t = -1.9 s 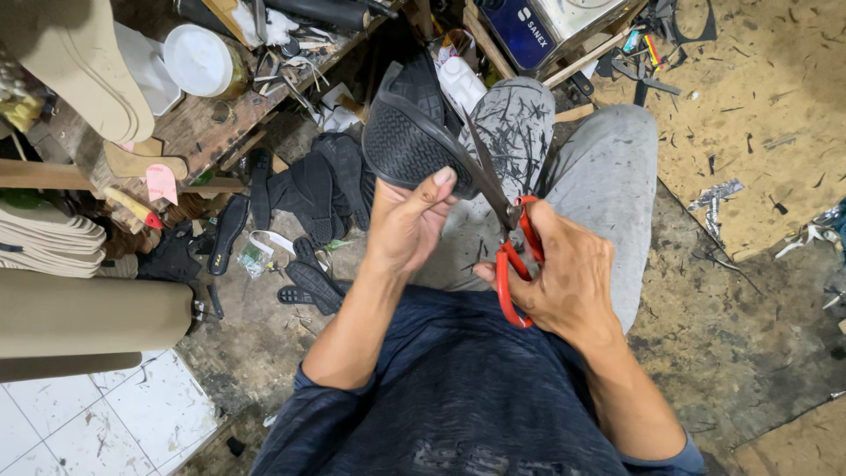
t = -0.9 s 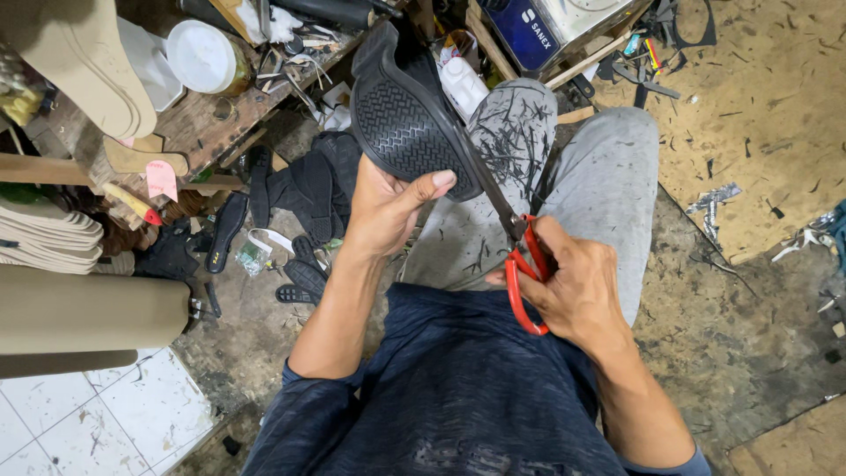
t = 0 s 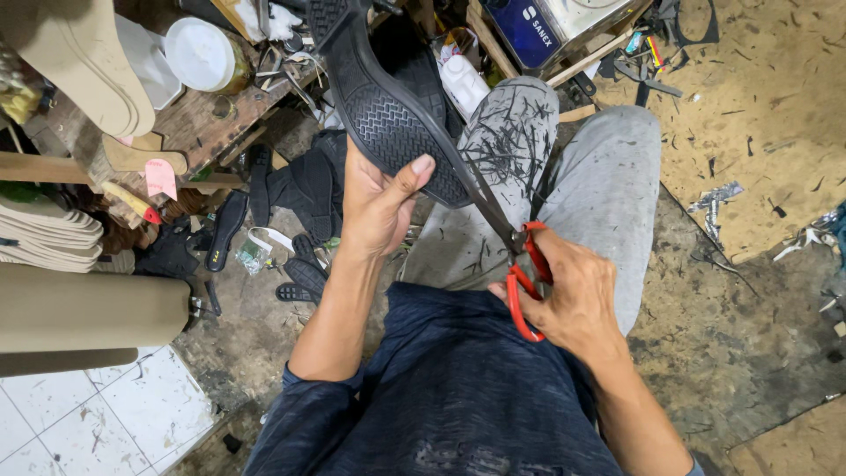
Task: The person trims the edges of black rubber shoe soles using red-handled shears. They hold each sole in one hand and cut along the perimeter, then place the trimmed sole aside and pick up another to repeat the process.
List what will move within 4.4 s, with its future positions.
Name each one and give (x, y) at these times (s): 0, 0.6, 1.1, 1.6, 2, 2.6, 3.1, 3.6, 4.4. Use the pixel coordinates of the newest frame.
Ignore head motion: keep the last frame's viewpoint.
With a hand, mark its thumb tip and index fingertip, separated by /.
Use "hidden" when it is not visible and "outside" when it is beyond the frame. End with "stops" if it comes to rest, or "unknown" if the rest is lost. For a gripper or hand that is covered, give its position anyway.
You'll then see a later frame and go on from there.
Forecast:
red-handled shears: (514, 243) (512, 240) (519, 240) (519, 241) (529, 236) (507, 236) (507, 229) (509, 224) (627, 159)
black rubber sole with woven tread: (383, 106) (388, 106) (401, 106) (419, 127) (417, 135) (434, 168) (444, 181) (448, 180) (339, 234)
left hand: (424, 164)/(382, 101) (424, 173)/(389, 109) (440, 178)/(392, 90) (427, 159)/(416, 118) (429, 165)/(417, 117) (446, 177)/(436, 136) (456, 190)/(449, 146) (456, 190)/(453, 150) (329, 205)/(330, 195)
right hand: (493, 285)/(531, 252) (488, 280)/(531, 254) (504, 269)/(534, 251) (507, 269)/(531, 243) (517, 265)/(543, 253) (501, 267)/(521, 233) (493, 258)/(527, 243) (504, 254)/(533, 242) (630, 144)/(643, 139)

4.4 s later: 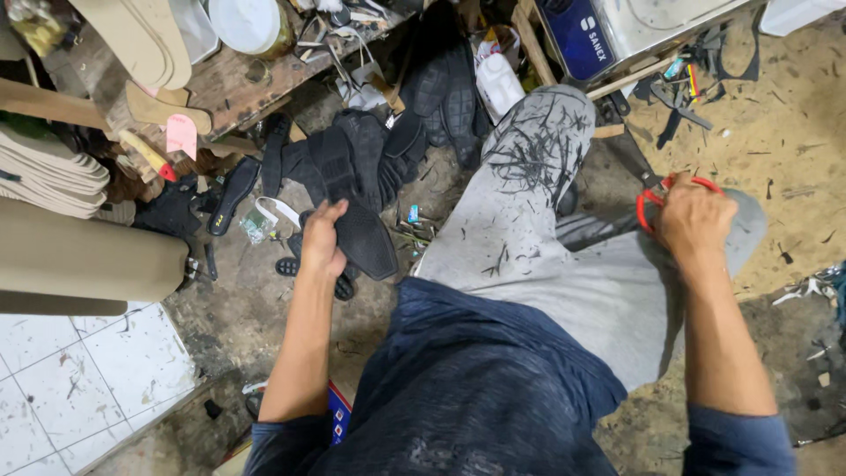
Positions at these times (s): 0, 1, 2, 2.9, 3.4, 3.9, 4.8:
red-handled shears: (654, 185) (793, 275) (810, 292) (794, 279) (786, 277) (787, 263) (770, 248)
bunch of black rubber soles: (377, 156) (377, 156) (374, 132) (361, 143) (370, 182) (344, 211) outside
left hand: (349, 188)/(350, 178) (443, 173)/(442, 165) (366, 164)/(387, 171) (342, 156)/(362, 151) (339, 200)/(365, 196) (331, 221)/(294, 207) outside
right hand: (659, 171)/(674, 168) (768, 239)/(796, 257) (783, 263)/(810, 275) (774, 249)/(794, 263) (768, 249)/(791, 260) (759, 239)/(786, 248) (752, 220)/(775, 224)

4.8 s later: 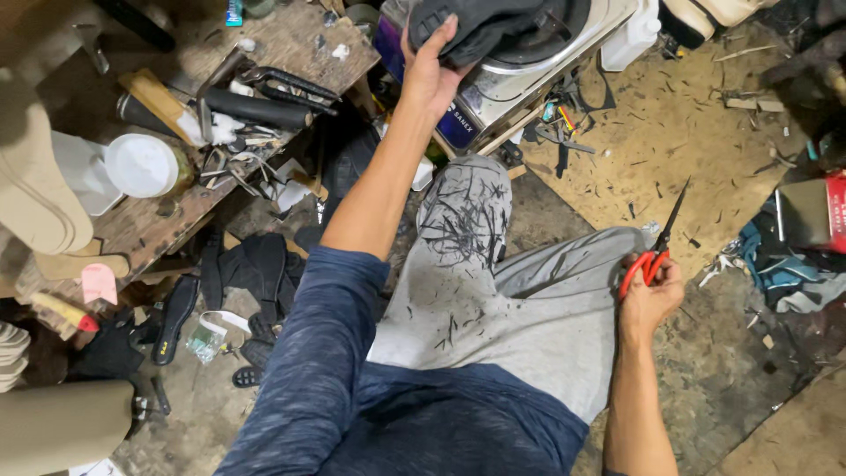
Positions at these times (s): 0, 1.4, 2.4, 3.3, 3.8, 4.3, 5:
red-handled shears: (660, 249) (684, 250) (689, 253) (652, 227) (642, 245) (523, 274) (506, 339)
bunch of black rubber soles: (482, 24) (485, 60) stops
black rubber sole with grid heel: hidden (355, 293) (334, 260) (299, 275) (350, 204) (450, 65) (450, 65)
black rubber sole with woven tread: hidden hidden hidden hidden hidden (459, 189) (402, 191)
left hand: outside (387, 269)/(380, 274) (340, 254)/(320, 262) (295, 264)/(295, 250) unknown
right hand: (637, 229)/(656, 227) (660, 241)/(676, 241) (664, 244)/(684, 244) (628, 224)/(648, 218) (624, 244)/(642, 235) (499, 286)/(496, 278) (506, 362)/(486, 338)

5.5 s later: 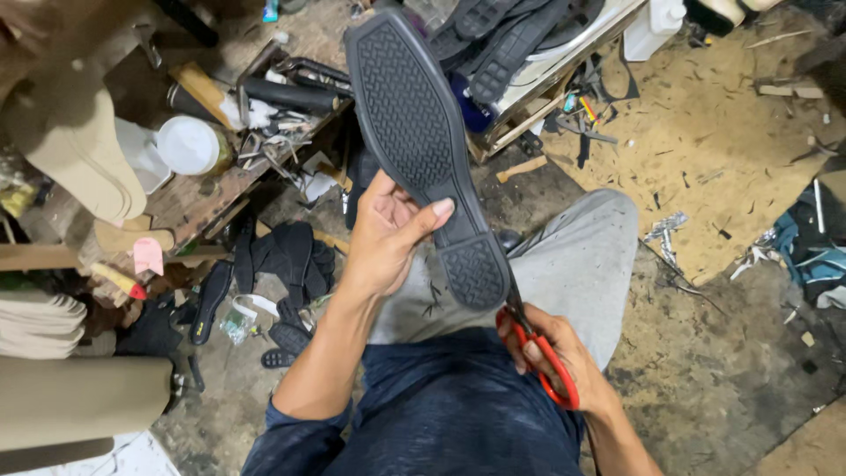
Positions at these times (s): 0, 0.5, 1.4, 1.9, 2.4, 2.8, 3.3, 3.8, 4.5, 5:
red-handled shears: (522, 324) (541, 356) (534, 381) (523, 287) (517, 289) (512, 290) (507, 284) (506, 287) (512, 280) (516, 272)
black rubber sole with woven tread: (423, 159) (462, 194) (460, 224) (459, 229) (437, 217) (443, 227) (441, 226) (434, 223) (443, 226) (454, 239)
left hand: (445, 208)/(432, 155) (468, 233)/(466, 193) (464, 248)/(450, 194) (458, 233)/(444, 183) (440, 219)/(426, 171) (443, 222)/(425, 181) (443, 225)/(429, 182) (439, 231)/(428, 183) (443, 243)/(439, 190) (448, 255)/(445, 198)
right hand: (526, 343)/(503, 331) (526, 333)/(516, 324) (492, 337)/(498, 306) (500, 305)/(519, 304) (505, 304)/(511, 293) (486, 322)/(507, 305) (496, 297)/(513, 293) (497, 305)/(518, 299) (499, 300)/(521, 290) (502, 289)/(523, 282)

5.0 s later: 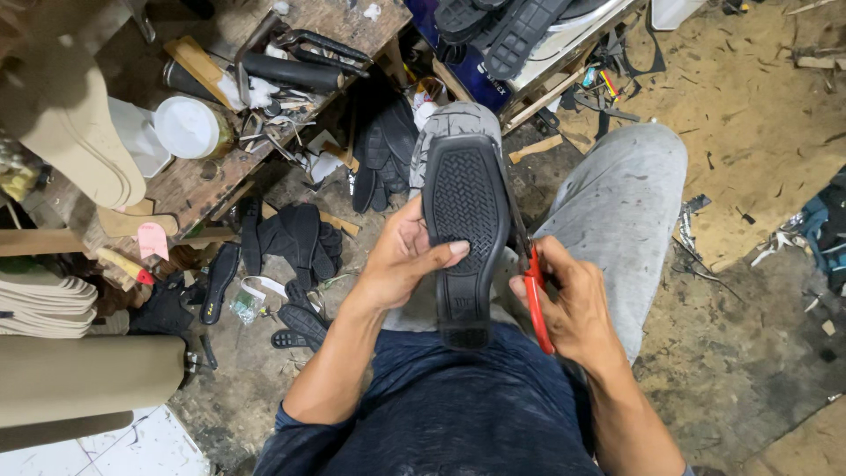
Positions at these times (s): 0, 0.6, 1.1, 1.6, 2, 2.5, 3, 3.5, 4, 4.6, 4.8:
black rubber sole with woven tread: (465, 227) (465, 228) (447, 226) (428, 235) (430, 237) (430, 238) (433, 237) (418, 248) (417, 251) (416, 236) (419, 231)
left hand: (458, 245)/(456, 184) (451, 222)/(450, 183) (439, 223)/(444, 186) (420, 230)/(431, 190) (420, 229)/(433, 194) (419, 231)/(430, 196) (425, 235)/(436, 200) (424, 235)/(433, 215) (424, 242)/(434, 217) (410, 218)/(417, 195) (415, 216)/(418, 194)
right hand: (514, 280)/(536, 273) (512, 282)/(529, 270) (523, 283)/(541, 260) (519, 293)/(550, 262) (510, 293)/(548, 262) (505, 299)/(539, 260) (505, 315)/(534, 283) (511, 322)/(543, 286) (517, 310)/(543, 276) (516, 310)/(534, 273) (510, 309)/(532, 278)

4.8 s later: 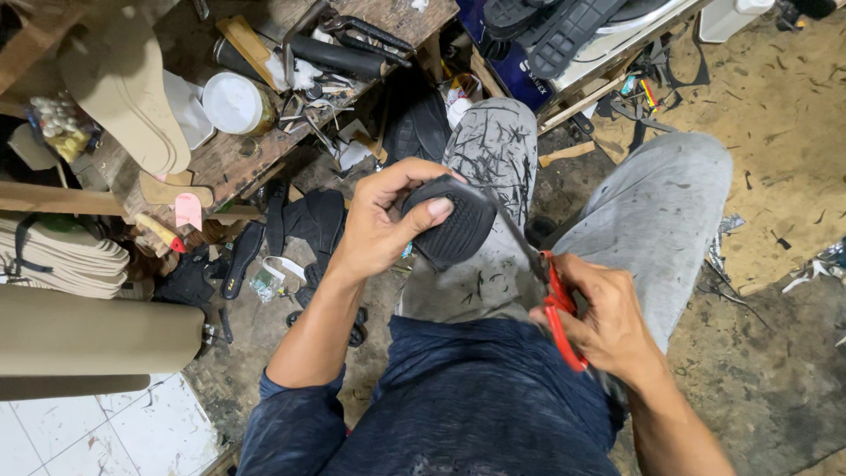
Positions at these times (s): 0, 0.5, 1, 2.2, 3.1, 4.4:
red-handled shears: (543, 271) (599, 238) (547, 245) (544, 253) (531, 264) (544, 256)
black rubber sole with woven tread: (451, 222) (413, 72) (446, 156) (459, 149) (461, 167) (473, 155)
left hand: (448, 207)/(452, 185) (405, 170)/(387, 119) (491, 184)/(481, 155) (499, 195)/(487, 150) (484, 212)/(472, 155) (500, 205)/(472, 126)
right hand: (532, 309)/(557, 280) (591, 260)/(571, 256) (552, 289)/(521, 261) (543, 294)/(527, 265) (509, 292)/(536, 287) (522, 280)/(556, 260)

